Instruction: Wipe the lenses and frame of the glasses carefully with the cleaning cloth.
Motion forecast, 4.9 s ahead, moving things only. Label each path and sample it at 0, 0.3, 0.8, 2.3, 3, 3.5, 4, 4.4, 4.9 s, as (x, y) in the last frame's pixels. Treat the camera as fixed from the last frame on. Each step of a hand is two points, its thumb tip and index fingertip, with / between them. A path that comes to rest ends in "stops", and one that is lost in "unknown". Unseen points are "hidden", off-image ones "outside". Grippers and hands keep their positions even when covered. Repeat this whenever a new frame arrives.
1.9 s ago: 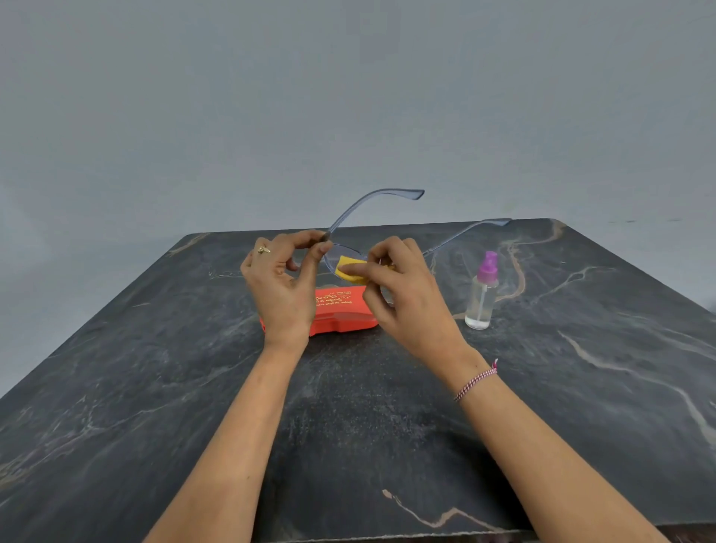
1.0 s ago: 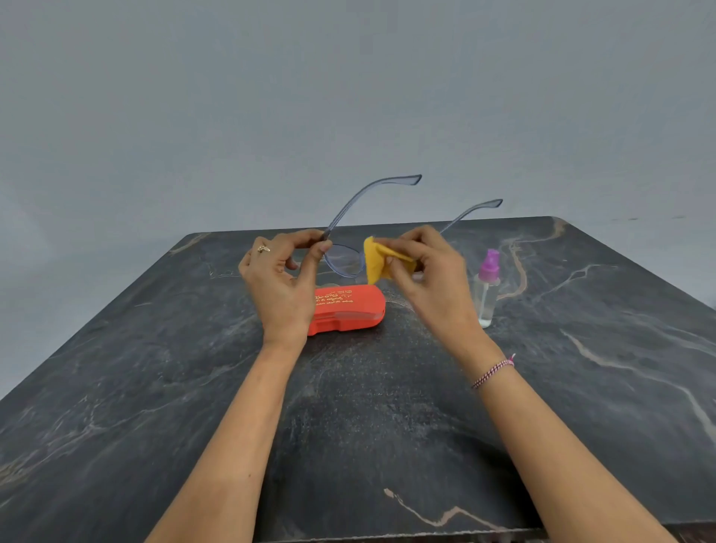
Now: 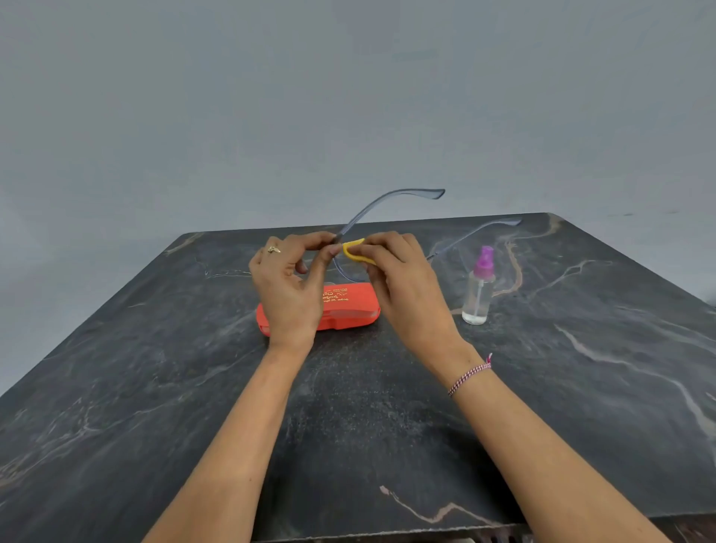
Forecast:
blue-framed eyeglasses: (377, 253) (364, 252) (366, 252) (364, 243) (356, 251) (326, 242) (323, 242) (331, 244) (313, 242)
yellow cleaning cloth: (356, 251) (341, 260) (357, 250) (378, 237) (371, 246) (364, 251) (364, 252) (360, 249) (347, 262)
left hand: (339, 237)/(337, 233) (323, 232)/(321, 230) (323, 230)/(323, 226) (334, 238)/(338, 222) (358, 256)/(358, 244) (327, 242)/(326, 237) (319, 238)/(317, 233) (328, 240)/(327, 233) (313, 235)/(313, 230)
right hand: (368, 260)/(354, 245) (355, 270)/(337, 248) (377, 265)/(356, 245) (386, 249)/(380, 231) (373, 256)/(369, 242) (363, 255)/(365, 238) (365, 260)/(361, 239) (371, 261)/(359, 236) (360, 270)/(339, 253)

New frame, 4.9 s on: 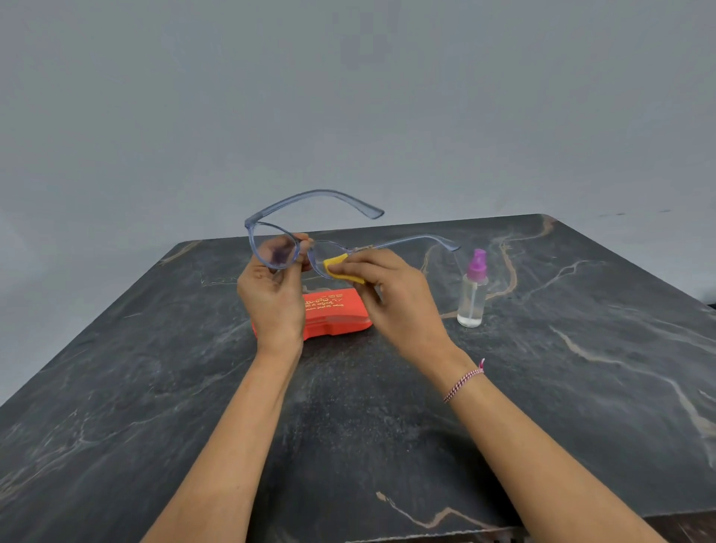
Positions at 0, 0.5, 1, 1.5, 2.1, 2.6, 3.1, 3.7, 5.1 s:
blue-framed eyeglasses: (305, 249) (306, 249) (316, 252) (316, 252) (308, 251) (309, 251) (298, 253) (322, 255) (313, 256)
yellow cleaning cloth: (340, 268) (348, 255) (341, 254) (340, 260) (350, 259) (352, 260) (337, 258) (347, 264) (337, 266)
left hand: (306, 242)/(305, 237) (305, 242)/(303, 244) (314, 248)/(312, 248) (316, 251)/(316, 250) (306, 246)/(305, 245) (307, 245)/(308, 246) (300, 248)/(303, 251) (323, 252)/(325, 252) (315, 254)/(317, 260)
right hand: (354, 276)/(332, 259) (363, 271)/(347, 249) (360, 274)/(335, 242) (344, 279)/(330, 245) (362, 272)/(344, 253) (363, 273)/(349, 260) (357, 275)/(335, 244) (349, 271)/(337, 236) (340, 273)/(329, 240)

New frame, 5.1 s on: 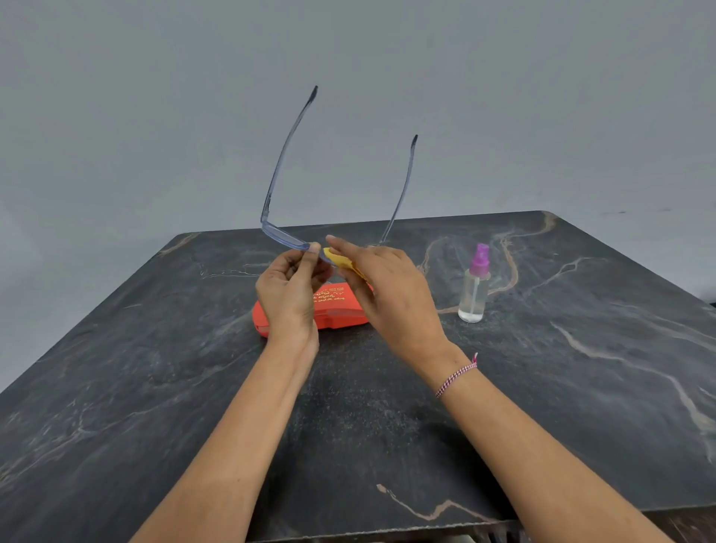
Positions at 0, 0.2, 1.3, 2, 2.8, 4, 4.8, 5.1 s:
blue-framed eyeglasses: (314, 249) (318, 251) (376, 243) (390, 258) (380, 223) (385, 227) (388, 222) (385, 227)
yellow cleaning cloth: (339, 259) (358, 257) (417, 230) (428, 227) (368, 248) (352, 249) (377, 237) (361, 252)
left hand: (317, 246)/(318, 252) (320, 248)/(318, 253) (313, 230)/(323, 242) (339, 266)/(341, 270) (342, 256)/(345, 258) (347, 262)/(348, 264) (355, 262)/(353, 267) (344, 261)/(347, 266)
right hand: (343, 265)/(332, 232) (356, 257)/(348, 236) (427, 227)/(411, 205) (428, 232)/(419, 204) (370, 264)/(357, 237) (359, 261)/(350, 241) (377, 249)/(373, 228) (363, 264)/(356, 247)

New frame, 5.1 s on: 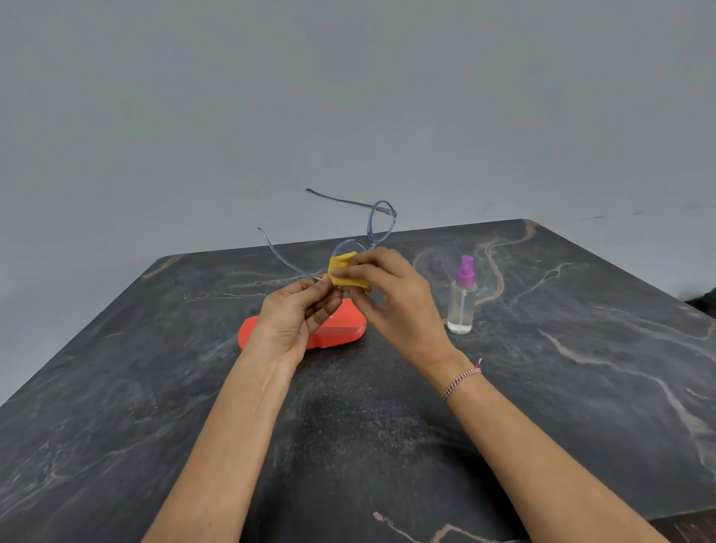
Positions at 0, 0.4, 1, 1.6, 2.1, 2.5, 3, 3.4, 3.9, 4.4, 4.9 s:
blue-framed eyeglasses: (369, 243) (364, 235) (359, 233) (375, 241) (376, 241) (363, 242) (371, 234) (374, 238) (374, 257) (358, 268) (349, 270)
yellow cleaning cloth: (346, 270) (344, 271) (351, 271) (366, 252) (376, 251) (339, 274) (367, 255) (385, 240) (385, 240) (385, 238) (391, 252)
left hand: (330, 279)/(332, 284) (329, 277)/(332, 280) (328, 279)/(332, 279) (337, 279)/(336, 285) (331, 274)/(330, 273) (320, 273)/(324, 272) (333, 275)/(333, 279) (339, 283)/(341, 285) (331, 287)/(330, 287) (303, 277)/(311, 267) (289, 252)/(298, 250)
right hand: (348, 281)/(340, 265) (343, 284)/(334, 265) (349, 280)/(344, 263) (366, 265)/(362, 246) (376, 261)/(371, 240) (343, 284)/(330, 265) (363, 264)/(368, 249) (382, 248)/(383, 234) (383, 248)/(384, 235) (388, 247)/(378, 232) (384, 254)/(377, 236)

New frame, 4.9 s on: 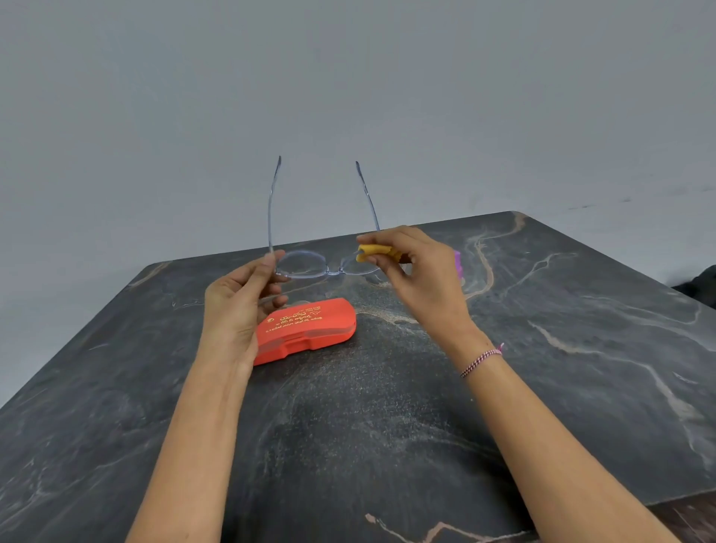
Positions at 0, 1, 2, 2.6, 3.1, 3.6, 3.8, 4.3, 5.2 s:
blue-framed eyeglasses: (335, 271) (332, 272) (326, 269) (318, 268) (321, 271) (317, 270) (317, 269) (319, 267) (305, 262)
yellow cleaning cloth: (376, 251) (369, 240) (361, 235) (346, 247) (352, 244) (361, 241) (334, 256) (333, 251) (335, 268)
left hand: (272, 255)/(282, 253) (336, 274)/(325, 270) (326, 267)/(319, 265) (317, 265)/(311, 266) (322, 269)/(322, 271) (315, 269)/(314, 269) (321, 271)/(319, 273) (324, 270)/(320, 269) (304, 265)/(302, 261)
right hand: (369, 253)/(361, 235) (368, 244)/(366, 227) (368, 255)/(361, 228) (353, 265)/(346, 239) (359, 263)/(350, 240) (364, 263)/(357, 236) (340, 272)/(325, 249) (347, 265)/(325, 247) (337, 286)/(331, 268)

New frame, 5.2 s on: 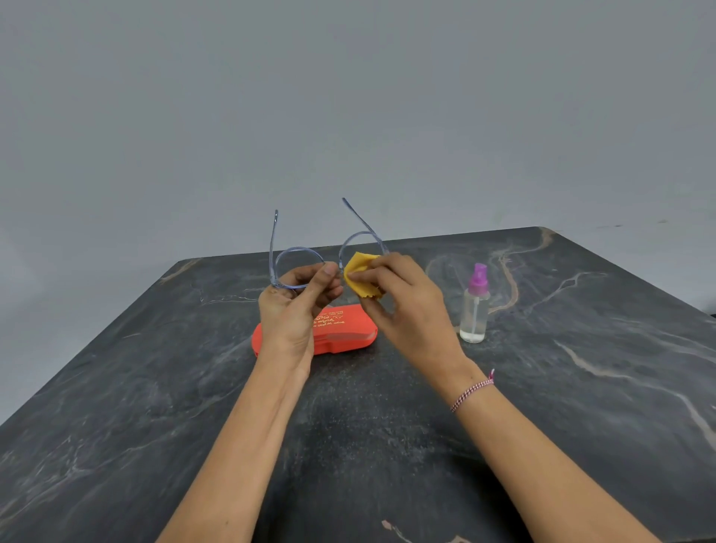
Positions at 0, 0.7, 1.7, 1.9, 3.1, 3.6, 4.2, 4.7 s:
blue-framed eyeglasses: (335, 266) (339, 270) (336, 271) (329, 268) (318, 271) (331, 273) (333, 272) (325, 270)
yellow cleaning cloth: (362, 274) (392, 252) (390, 253) (384, 259) (374, 268) (400, 254) (411, 249) (398, 257)
left hand: (333, 269)/(331, 266) (337, 271)/(339, 270) (332, 270)/(332, 268) (327, 267)/(325, 265) (318, 265)/(316, 260) (330, 265)/(328, 262) (335, 268)/(334, 264) (328, 267)/(327, 264)
right hand: (363, 292)/(359, 274) (388, 272)/(387, 252) (389, 252)/(384, 233) (381, 260)/(380, 246) (383, 268)/(370, 265) (395, 255)/(397, 252) (402, 249)/(404, 247) (385, 260)/(393, 253)

